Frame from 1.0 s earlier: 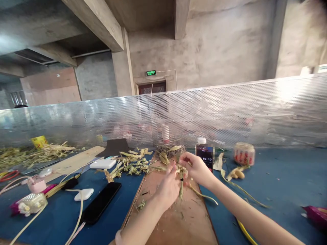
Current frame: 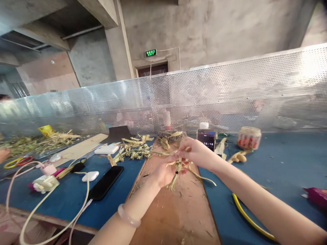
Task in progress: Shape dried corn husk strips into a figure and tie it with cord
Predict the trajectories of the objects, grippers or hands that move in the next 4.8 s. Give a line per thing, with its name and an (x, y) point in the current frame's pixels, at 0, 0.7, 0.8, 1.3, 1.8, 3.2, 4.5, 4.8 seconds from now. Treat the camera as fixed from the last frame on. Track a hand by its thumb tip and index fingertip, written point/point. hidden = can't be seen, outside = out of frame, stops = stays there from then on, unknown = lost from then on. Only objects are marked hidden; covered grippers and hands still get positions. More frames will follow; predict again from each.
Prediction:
dried corn husk figure: (177, 169) (173, 170) (173, 169) (175, 160) (175, 164) (171, 158) (173, 160) (175, 160)

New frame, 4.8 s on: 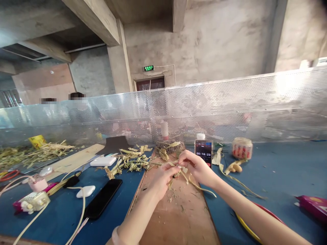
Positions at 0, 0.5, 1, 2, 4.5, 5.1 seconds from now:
dried corn husk figure: (177, 171) (179, 173) (178, 174) (167, 164) (89, 166) (136, 167)
ball of black cord: (72, 181) (72, 181) (72, 181) (72, 181) hidden (144, 159)
left hand: (180, 169)/(181, 168) (182, 171)/(182, 170) (182, 174)/(181, 172) (170, 164)/(171, 161) (96, 159)/(95, 161) (142, 160)/(141, 160)
right hand: (182, 162)/(181, 166) (184, 170)/(180, 167) (184, 170)/(178, 171) (172, 159)/(170, 161) unknown

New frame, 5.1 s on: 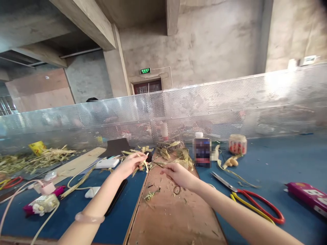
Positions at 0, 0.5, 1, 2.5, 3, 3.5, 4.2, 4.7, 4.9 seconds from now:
dried corn husk figure: (142, 165) (132, 179) (165, 178) (149, 216) (123, 226) (116, 225) (127, 203) (127, 191) (128, 192)
red and yellow scissors: (243, 197) (243, 197) (243, 197) (241, 197) hidden hidden (158, 208) (157, 204) (159, 200)
ball of black cord: (149, 157) (141, 165) (134, 173) stops
short piece of black cord: hidden hidden hidden (166, 218) (149, 234) (140, 231) (135, 185) hidden hidden
left hand: (147, 159)/(146, 159) (141, 174)/(136, 175) (165, 168)/(166, 168) (149, 200)/(150, 201) (115, 227)/(120, 228) (109, 229)/(119, 229) (129, 197)/(128, 198) (134, 188)/(134, 189) (135, 188)/(135, 188)
right hand: (164, 169)/(162, 176) (181, 175)/(180, 181) (175, 173)/(172, 179) (253, 202)/(261, 209) unknown

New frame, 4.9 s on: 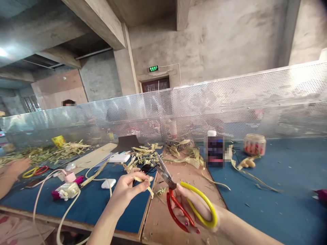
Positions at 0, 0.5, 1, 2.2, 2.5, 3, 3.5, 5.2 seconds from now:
dried corn husk figure: (144, 184) (145, 185) (156, 185) (158, 192) (155, 189) (156, 193) (155, 194) (200, 173)
red and yellow scissors: (179, 193) (179, 194) (181, 193) (182, 192) (182, 195) (182, 195) (183, 196) (285, 202)
short piece of black cord: hidden hidden hidden (164, 172) (161, 171) (161, 174) (161, 175) (200, 182)
left hand: (151, 181)/(150, 181) (152, 186)/(151, 188) (158, 183)/(157, 182) (162, 181)/(161, 185) (157, 178)/(157, 181) (159, 182)/(160, 186) (158, 183)/(158, 187) (203, 167)/(202, 168)
right hand: (176, 184)/(173, 207) (177, 186)/(174, 208) (179, 186)/(177, 208) (181, 184)/(178, 208) (181, 188)/(176, 210) (179, 188)/(181, 210) (180, 190)/(181, 211) (209, 168)/(202, 158)

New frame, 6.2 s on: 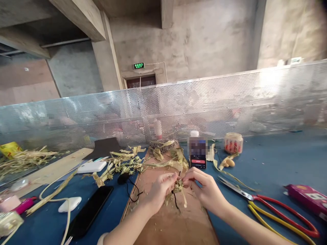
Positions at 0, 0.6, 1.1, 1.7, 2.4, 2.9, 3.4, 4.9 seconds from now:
short piece of black cord: (175, 197) (174, 200) (176, 200) (178, 177) (180, 181) (180, 182) (181, 181) (181, 184)
right hand: (188, 181)/(185, 186) (186, 181)/(184, 185) (187, 175)/(184, 180) (186, 182)/(180, 183) (186, 186)/(184, 190) (187, 187)/(179, 189) (186, 187)/(189, 193) (188, 186)/(193, 192)

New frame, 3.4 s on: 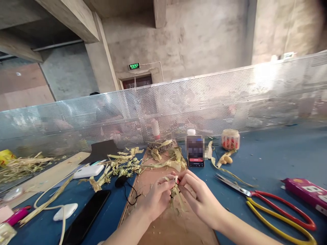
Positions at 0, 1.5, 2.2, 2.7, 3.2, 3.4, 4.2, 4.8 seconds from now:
short piece of black cord: (177, 182) (178, 185) (178, 186) (181, 188) (182, 185) (182, 185) (181, 185) (177, 181)
right hand: (183, 187)/(185, 193) (185, 186)/(190, 192) (186, 184)/(190, 189) (187, 185)/(191, 189) (188, 182)/(192, 187) (188, 184)/(193, 188) (187, 190)/(190, 195) (185, 193)/(183, 198)

